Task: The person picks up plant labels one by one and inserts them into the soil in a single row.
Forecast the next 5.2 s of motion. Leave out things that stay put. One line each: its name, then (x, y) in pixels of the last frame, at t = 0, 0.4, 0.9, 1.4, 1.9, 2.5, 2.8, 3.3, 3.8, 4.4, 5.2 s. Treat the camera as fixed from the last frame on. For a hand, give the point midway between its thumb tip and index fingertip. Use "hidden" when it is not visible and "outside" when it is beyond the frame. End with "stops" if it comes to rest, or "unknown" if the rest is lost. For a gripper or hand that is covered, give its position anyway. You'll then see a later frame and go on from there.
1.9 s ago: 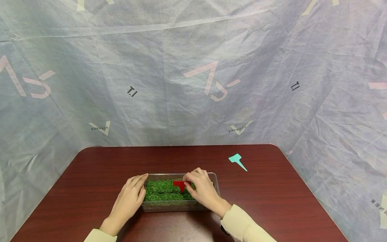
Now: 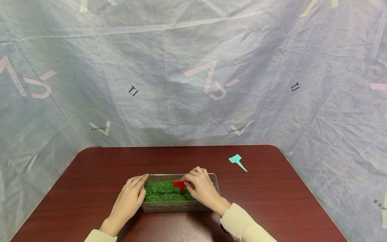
right hand: (183, 183) (184, 183) (184, 181) (192, 169) (208, 157) (226, 157) (233, 160) (239, 162) (240, 161) (239, 160) (237, 161)

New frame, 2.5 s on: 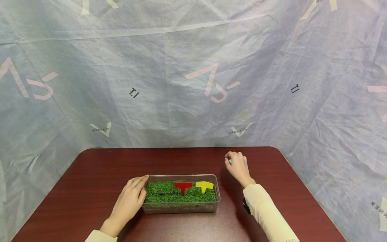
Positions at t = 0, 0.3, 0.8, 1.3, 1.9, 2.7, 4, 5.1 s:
right hand: (226, 159) (233, 161) (239, 163) (241, 162) (239, 161) (237, 162) (235, 161) (229, 152)

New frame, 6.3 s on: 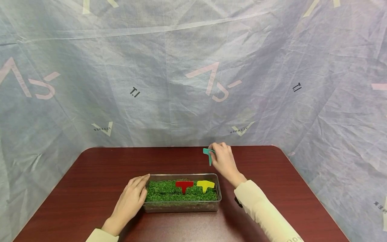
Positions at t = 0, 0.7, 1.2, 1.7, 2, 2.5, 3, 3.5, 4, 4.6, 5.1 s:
turquoise T-shaped plant label: (209, 154) (190, 159) (177, 166) (168, 174) (165, 178) (163, 183) (162, 185) stops
right hand: (209, 152) (189, 159) (177, 164) (167, 173) (165, 177) (162, 181) (161, 182) (160, 184) (160, 184) (161, 185) (164, 186)

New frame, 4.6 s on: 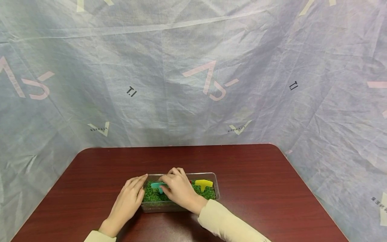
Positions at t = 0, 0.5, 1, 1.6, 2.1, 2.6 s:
right hand: (159, 185) (162, 186) (163, 184) (162, 185) (162, 184) (165, 180)

